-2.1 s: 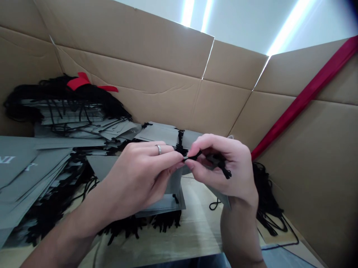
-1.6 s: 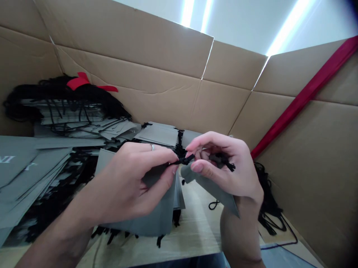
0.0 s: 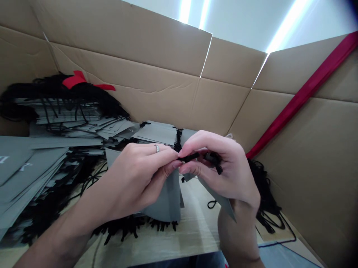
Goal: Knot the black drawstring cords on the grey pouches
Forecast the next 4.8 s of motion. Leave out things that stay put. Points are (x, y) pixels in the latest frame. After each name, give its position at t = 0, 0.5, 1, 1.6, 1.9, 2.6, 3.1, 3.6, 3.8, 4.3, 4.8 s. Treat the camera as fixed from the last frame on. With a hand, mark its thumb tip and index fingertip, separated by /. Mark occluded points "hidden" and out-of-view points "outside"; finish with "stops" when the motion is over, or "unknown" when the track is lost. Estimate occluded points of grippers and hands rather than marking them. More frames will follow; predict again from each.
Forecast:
grey pouch with black drawstring: (154, 195) (145, 223) (152, 233) (147, 215) (154, 187) (153, 198) (159, 203) (142, 219) (147, 210) (145, 194) (141, 225)
grey drawstring pouch with white logo: (215, 188) (210, 183) (204, 188) (209, 180) (209, 181) (212, 179) (211, 180) (206, 177) (206, 176) (202, 183) (197, 193)
left hand: (172, 160)/(168, 177) (180, 165)/(178, 181) (182, 177)/(158, 197) (176, 163)/(171, 180) (185, 160)/(182, 163) (179, 158)/(166, 174) (175, 162)/(171, 177) (171, 164)/(171, 173) (168, 161)/(168, 173) (174, 158)/(163, 178) (164, 161)/(159, 185)
right hand: (173, 179)/(180, 160) (176, 170)/(179, 165) (176, 178)/(186, 168) (181, 162)/(191, 152) (177, 153)/(188, 156) (183, 155)/(192, 149) (173, 168)/(182, 161) (176, 164)/(177, 166) (179, 157)/(173, 161) (172, 171)/(182, 162) (174, 178)/(179, 160)

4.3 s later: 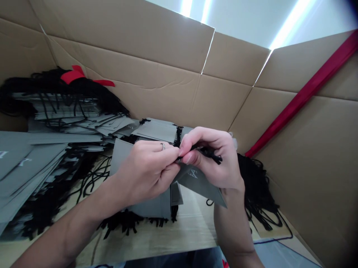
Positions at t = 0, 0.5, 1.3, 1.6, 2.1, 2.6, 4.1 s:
grey pouch with black drawstring: (144, 190) (140, 221) (144, 192) (144, 187) (143, 185) (141, 184) (141, 184)
grey drawstring pouch with white logo: (201, 180) (197, 190) (228, 180) (231, 184) (233, 186) stops
left hand: (174, 155)/(162, 175) (164, 158)/(158, 181) (176, 152)/(184, 150) (173, 153)/(184, 155) (171, 152)/(180, 158) (170, 151)/(175, 161) (166, 150)/(177, 159)
right hand: (172, 167)/(182, 159) (173, 174)/(179, 157) (202, 149)/(213, 150) (200, 145)/(207, 154) (201, 144)/(208, 152) (199, 145)/(205, 153) (205, 146)/(206, 159)

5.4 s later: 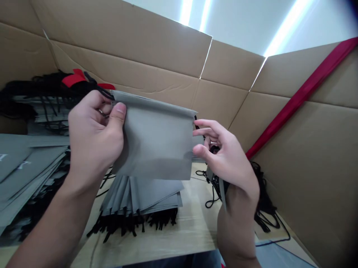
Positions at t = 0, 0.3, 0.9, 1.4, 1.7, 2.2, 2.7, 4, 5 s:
grey pouch with black drawstring: (156, 138) (169, 155) (172, 186) (192, 189) (190, 196) (193, 189) (192, 210) (194, 195) (186, 216)
grey drawstring pouch with white logo: (221, 179) (209, 176) (213, 185) (213, 181) (218, 186) (218, 189) (217, 191) hidden (217, 188)
left hand: (121, 104)/(120, 116) (152, 125)/(147, 125) (176, 153)/(180, 150) (185, 154)/(186, 149) (184, 149)/(184, 150) (180, 149)/(186, 148) (170, 150)/(184, 156) (178, 157)/(179, 157) (179, 157)/(183, 159)
right hand: (187, 147)/(195, 126) (196, 123)/(199, 123) (187, 145)/(181, 144) (180, 151)/(188, 153) (181, 152)/(190, 151) (189, 151)/(187, 152) (188, 155)/(186, 154) (190, 153)/(186, 158) (192, 157)/(193, 156)

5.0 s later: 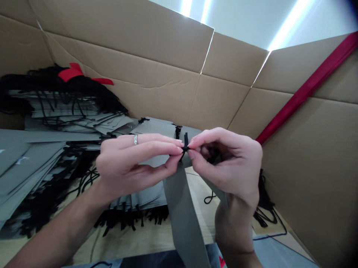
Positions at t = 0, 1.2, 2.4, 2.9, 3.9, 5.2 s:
grey pouch with black drawstring: (183, 212) (166, 205) (187, 207) (188, 215) (190, 208) (172, 201)
grey drawstring pouch with white logo: (215, 185) (214, 178) (212, 172) (214, 180) (212, 186) (215, 182)
left hand: (178, 153)/(182, 155) (178, 153)/(181, 152) (181, 155)/(180, 160) (175, 156)/(178, 160) (186, 154)/(183, 145) (187, 160)/(183, 165)
right hand: (191, 153)/(192, 152) (191, 149)/(189, 150) (190, 150)/(186, 153) (190, 152)/(191, 153) (178, 150)/(187, 147) (185, 158)/(188, 147)

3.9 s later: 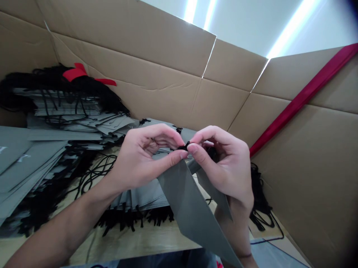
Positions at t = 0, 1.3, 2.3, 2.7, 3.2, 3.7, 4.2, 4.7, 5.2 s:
grey pouch with black drawstring: (193, 208) (175, 201) (167, 196) (160, 203) (162, 193) (170, 183) (168, 177) stops
grey drawstring pouch with white logo: (214, 188) (217, 184) (215, 186) (216, 184) (213, 185) (213, 182) (211, 179) (214, 181) (215, 181)
left hand: (189, 156)/(186, 147) (189, 161)/(185, 166) (181, 158)/(183, 170) (178, 159)/(182, 166) (177, 157)/(177, 171) (176, 152)/(179, 162) (176, 153)/(182, 155) (176, 155)/(182, 158) (176, 157)/(180, 157)
right hand: (181, 152)/(190, 149) (188, 159)/(191, 149) (182, 169)/(187, 165) (178, 179)/(185, 155) (177, 172)/(189, 162) (180, 160)/(190, 149) (188, 148)/(190, 152) (174, 165)/(184, 156) (178, 162)/(180, 155)

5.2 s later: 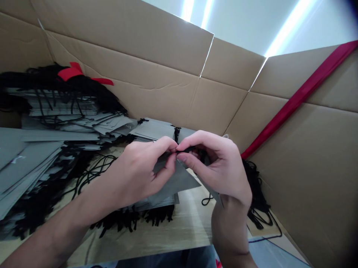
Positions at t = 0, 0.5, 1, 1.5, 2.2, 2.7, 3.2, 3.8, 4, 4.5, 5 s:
grey pouch with black drawstring: (165, 179) (168, 182) (168, 192) (158, 179) (161, 197) (144, 182) (146, 192) (148, 190) (149, 193) (157, 209) (144, 216)
grey drawstring pouch with white logo: (210, 180) (210, 183) (201, 178) (208, 185) (198, 184) (204, 177) (207, 178) (206, 180) (205, 179) (198, 187) (206, 176)
left hand: (172, 156)/(176, 156) (175, 156)/(176, 158) (170, 154)/(176, 172) (167, 151)/(172, 165) (167, 160)/(169, 180) (170, 152)/(169, 165) (173, 154)/(170, 168) (166, 160)/(169, 175) (168, 158)/(168, 177) (167, 169)/(173, 190) (171, 159)/(164, 179)
right hand: (174, 161)/(176, 154) (172, 166)/(178, 162) (179, 158)/(191, 157) (171, 173)/(183, 150) (181, 153)/(189, 154) (181, 151)/(191, 139) (182, 147)/(189, 148) (175, 179)/(182, 159) (176, 173)/(185, 159) (190, 181)/(191, 159) (185, 170)/(192, 143)

